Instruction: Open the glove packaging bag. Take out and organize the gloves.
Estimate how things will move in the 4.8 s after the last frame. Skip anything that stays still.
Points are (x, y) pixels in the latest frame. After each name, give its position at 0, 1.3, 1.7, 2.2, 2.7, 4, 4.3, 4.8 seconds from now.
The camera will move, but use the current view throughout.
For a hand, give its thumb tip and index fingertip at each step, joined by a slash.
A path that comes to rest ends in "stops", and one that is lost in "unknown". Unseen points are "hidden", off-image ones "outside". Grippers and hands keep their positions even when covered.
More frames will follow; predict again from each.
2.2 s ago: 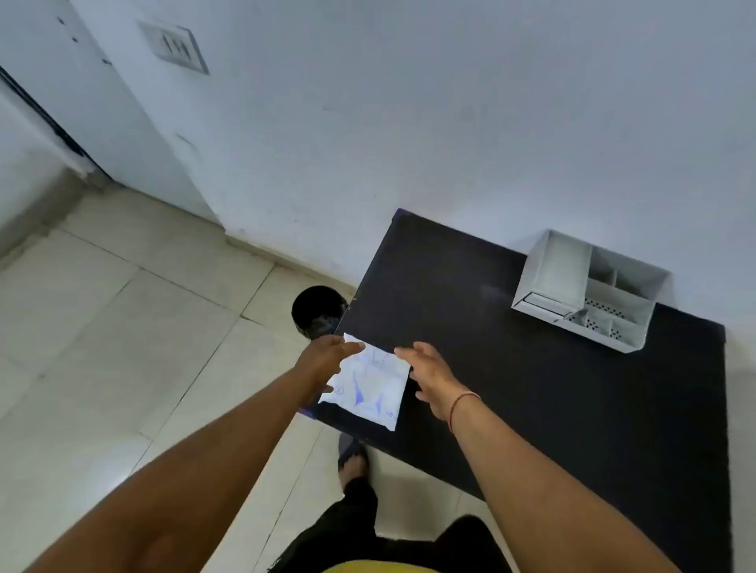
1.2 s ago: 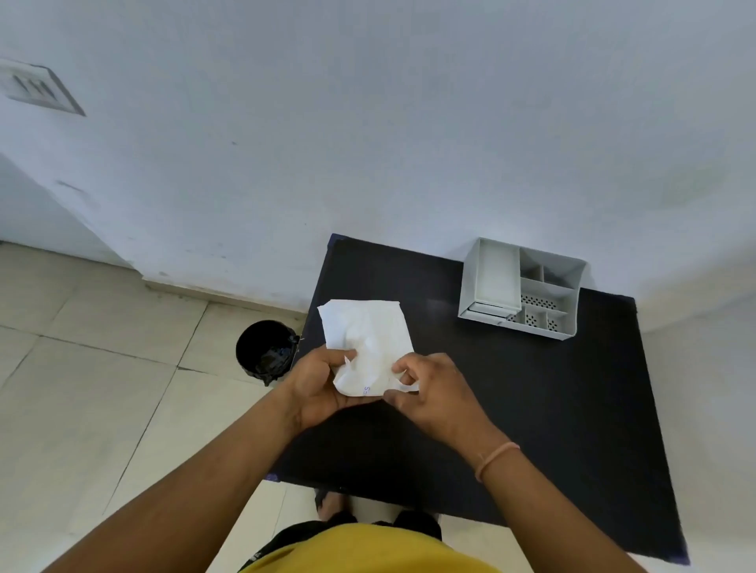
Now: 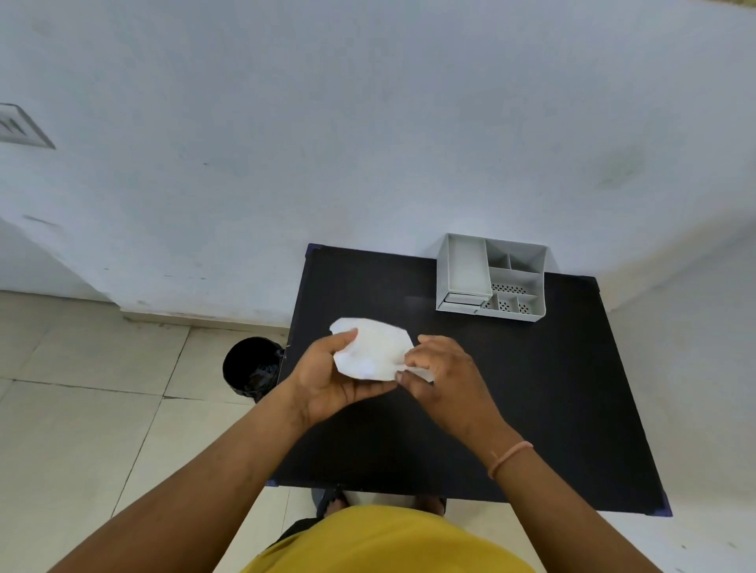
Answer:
white glove packaging bag with blue print: (372, 350) (387, 378) (388, 412) (378, 382) (378, 381) (359, 401) (353, 397) (353, 397)
bunch of translucent white plastic gloves: hidden hidden (403, 382) hidden hidden (500, 388) (511, 370) (516, 370)
left hand: (359, 338)/(375, 345) (395, 357)/(400, 359) (379, 373)/(386, 374) (387, 334)/(396, 305) (354, 384)/(367, 364) (334, 376)/(318, 390) (408, 382)/(421, 392) (504, 372)/(493, 349)
right hand: (398, 374)/(398, 357) (425, 361)/(408, 365) (405, 399)/(394, 363) (408, 400)/(403, 370) (425, 394)/(416, 387) (544, 402)/(547, 388) (566, 404)/(557, 380) (581, 372)/(545, 367)

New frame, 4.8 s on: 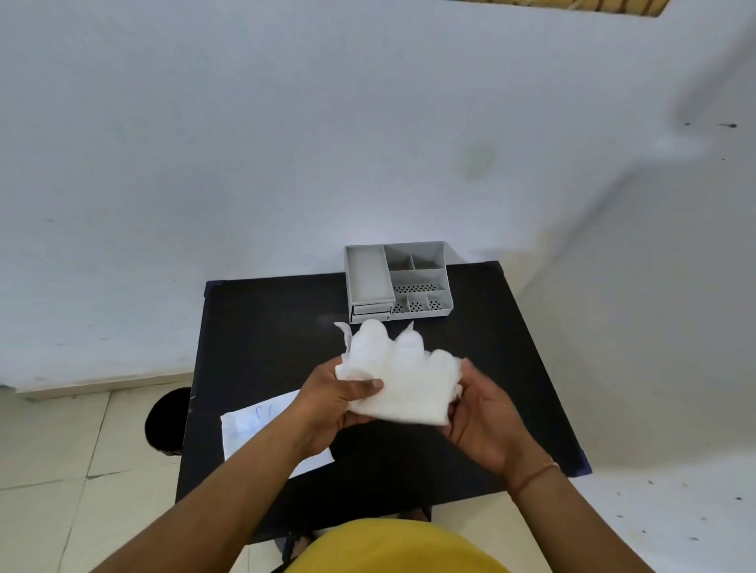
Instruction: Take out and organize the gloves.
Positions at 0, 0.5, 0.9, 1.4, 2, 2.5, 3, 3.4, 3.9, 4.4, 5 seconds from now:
bunch of translucent white plastic gloves: (399, 378) (413, 357) (433, 367) (454, 348) (448, 366) (455, 381) (455, 366) (450, 348) (460, 368) (454, 377) (462, 354)
left hand: (382, 385)/(376, 362) (406, 354)/(391, 331) (407, 371)/(418, 355) (409, 357)/(412, 342) (431, 393)/(420, 356) (437, 393)/(427, 357) (435, 374)/(433, 349) (433, 363)/(431, 337) (440, 381)/(441, 354) (426, 348)/(405, 322) (462, 370)/(445, 345)
right hand: (457, 367)/(430, 367) (443, 345)/(430, 334) (458, 351)/(440, 344) (477, 365)/(455, 350) (471, 317)/(444, 334) (449, 369)/(437, 351) (475, 305)/(450, 321) (467, 358)/(458, 356) (459, 299)/(439, 331) (453, 359)/(441, 362) (489, 330)/(458, 335)

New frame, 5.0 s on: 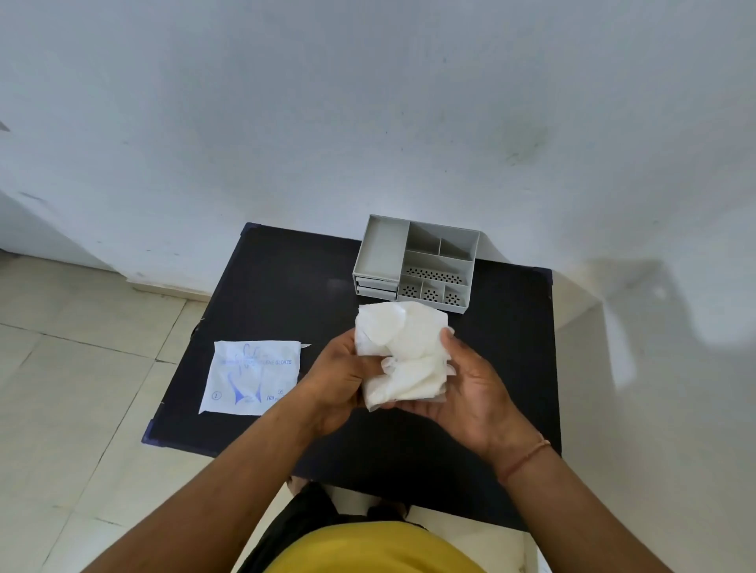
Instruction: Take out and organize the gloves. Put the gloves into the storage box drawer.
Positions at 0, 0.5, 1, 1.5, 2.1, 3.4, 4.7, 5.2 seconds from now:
bunch of translucent white plastic gloves: (403, 352) (384, 345) (358, 330) (352, 330) (372, 323) (373, 323) (394, 344) (367, 324)
small grey plastic drawer: (376, 284) (376, 284) (376, 284) (376, 284) (376, 284) (376, 284) (360, 285) (335, 239)
left hand: (397, 369)/(396, 338) (374, 326)/(382, 316) (349, 318)/(357, 309) (351, 326)/(358, 305) (358, 328)/(366, 301) (379, 318)/(374, 297) (356, 323)/(344, 320) (349, 299)/(350, 299)
right hand: (435, 336)/(406, 332) (394, 327)/(389, 316) (393, 308)/(353, 309) (352, 325)/(361, 314) (439, 331)/(385, 313) (380, 314)/(382, 312) (400, 331)/(400, 329) (378, 312)/(376, 311)

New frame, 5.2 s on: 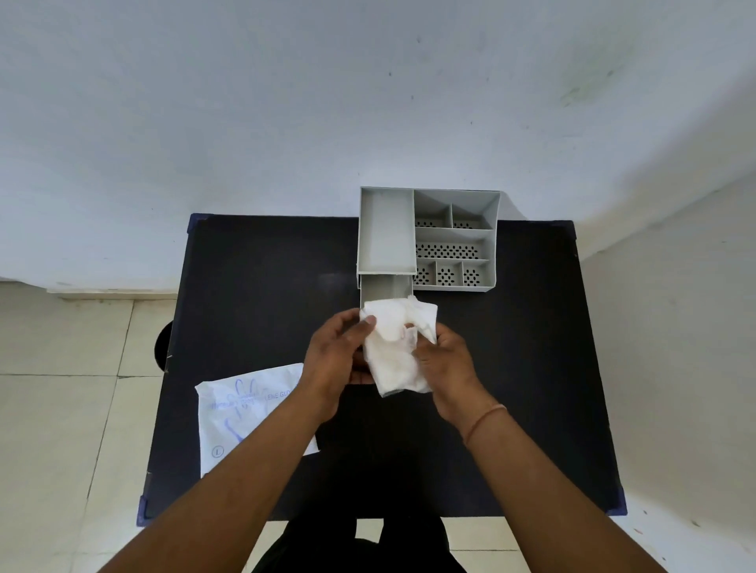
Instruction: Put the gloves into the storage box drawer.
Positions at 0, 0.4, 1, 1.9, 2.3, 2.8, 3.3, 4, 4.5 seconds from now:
bunch of translucent white plastic gloves: (397, 346) (388, 316) (387, 313) (387, 307) (384, 304) (384, 303) (380, 306) (384, 305) (384, 297)
left hand: (370, 321)/(368, 317) (371, 303)/(366, 278) (375, 295)/(363, 288) (367, 316)/(370, 284) (366, 313)/(368, 286) (374, 317)/(379, 291) (365, 321)/(369, 283) (374, 313)/(369, 291) (375, 313)/(373, 303)
right hand: (407, 327)/(403, 326) (406, 310)/(409, 297) (404, 300)/(405, 290) (404, 311)/(405, 283) (402, 303)/(404, 277) (389, 319)/(389, 286) (386, 322)/(388, 277) (405, 320)/(404, 290) (399, 310)/(401, 296)

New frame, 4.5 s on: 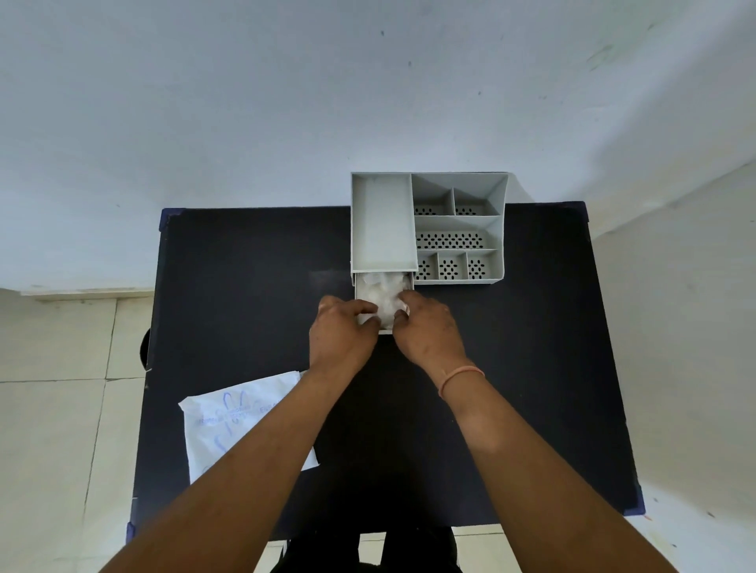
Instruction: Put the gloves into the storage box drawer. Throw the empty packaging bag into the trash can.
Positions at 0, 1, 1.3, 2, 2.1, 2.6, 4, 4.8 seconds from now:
white glove packaging bag with blue print: (241, 421) (241, 421) (241, 421) (241, 421) (241, 421) (241, 421) (126, 531) outside
bunch of translucent white plastic gloves: (383, 298) (382, 291) (379, 292) (392, 282) (392, 282) hidden hidden hidden
small grey plastic drawer: (384, 306) (383, 297) (380, 298) (390, 288) (389, 288) (382, 277) stops
left hand: (374, 316)/(371, 304) (367, 317)/(370, 299) (363, 315)/(368, 295) (374, 293)/(375, 281) (372, 293)/(374, 281) (304, 333)/(302, 331) (151, 517)/(163, 469) outside
right hand: (400, 312)/(401, 295) (404, 331)/(395, 282) (403, 334)/(403, 276) (401, 311)/(401, 280) (403, 309)/(403, 284) (385, 311)/(383, 297) (232, 395)/(221, 400) outside

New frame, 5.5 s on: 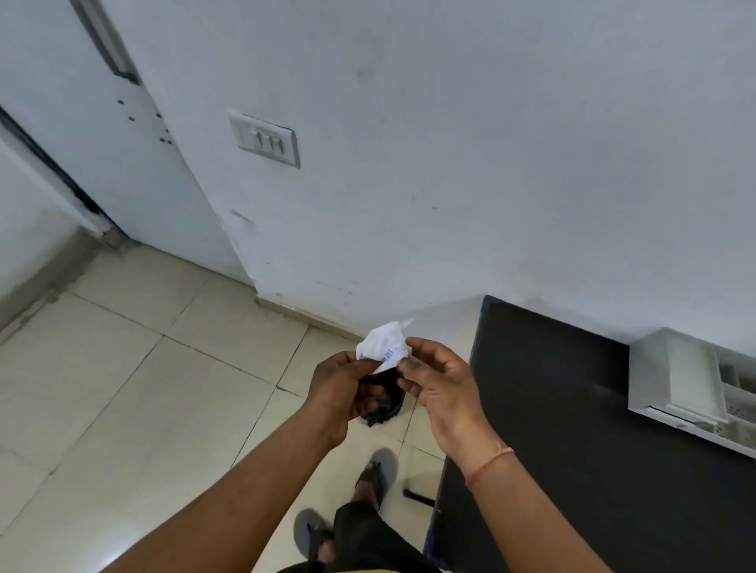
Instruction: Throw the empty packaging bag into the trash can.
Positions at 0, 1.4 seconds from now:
white glove packaging bag with blue print: (384, 345) (372, 383)
left hand: (377, 365)/(377, 365) (363, 369)/(362, 371)
right hand: (403, 368)/(405, 344) (379, 386)/(383, 383)

